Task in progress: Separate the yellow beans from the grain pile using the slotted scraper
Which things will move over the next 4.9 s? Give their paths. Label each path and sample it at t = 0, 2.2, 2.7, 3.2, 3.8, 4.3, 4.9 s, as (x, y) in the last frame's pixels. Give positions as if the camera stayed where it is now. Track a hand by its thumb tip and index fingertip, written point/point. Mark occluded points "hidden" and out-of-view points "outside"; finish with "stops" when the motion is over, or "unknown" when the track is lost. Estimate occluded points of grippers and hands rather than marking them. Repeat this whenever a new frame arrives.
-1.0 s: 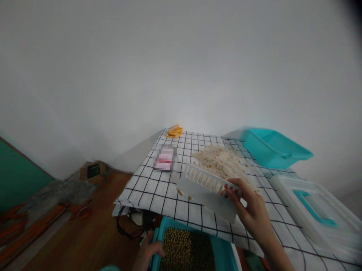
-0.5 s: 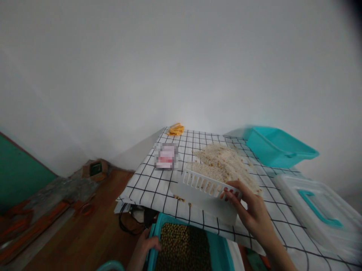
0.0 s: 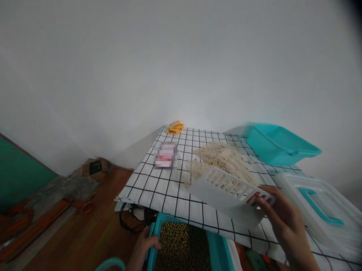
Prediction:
white slotted scraper: (231, 197) (247, 184) (279, 198) (313, 252) (296, 245) (288, 236) (289, 245)
teal bin of yellow and green beans: (190, 245) (225, 256) (225, 260) (225, 263) (224, 262) (223, 263) (221, 265)
left hand: (156, 244)/(157, 240) (185, 247)/(188, 240) unknown
right hand: (254, 198)/(251, 196) (267, 187)/(263, 187) (308, 204)/(304, 204) (359, 251)/(347, 250) (340, 243)/(328, 239) (329, 232)/(318, 230) (330, 241)/(322, 242)

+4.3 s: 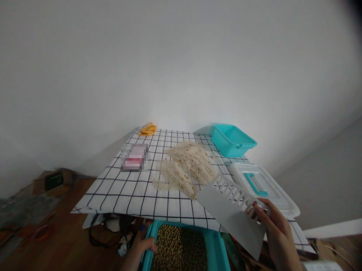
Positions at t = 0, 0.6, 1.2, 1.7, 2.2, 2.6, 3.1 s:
white slotted scraper: (232, 212) (231, 219) (229, 228) (229, 200) (214, 194) (210, 195) (209, 205)
left hand: (151, 248)/(154, 243) (145, 244)/(153, 242) (148, 245)/(151, 245) (148, 246)/(149, 246) (148, 244)/(150, 237) (145, 243)/(146, 246) (147, 242)/(150, 234)
right hand: (253, 203)/(251, 203) (252, 209)/(250, 211) (250, 214)/(247, 216) (247, 194)/(247, 195) (230, 187)/(230, 189) (227, 187)/(226, 188) (227, 199)/(225, 199)

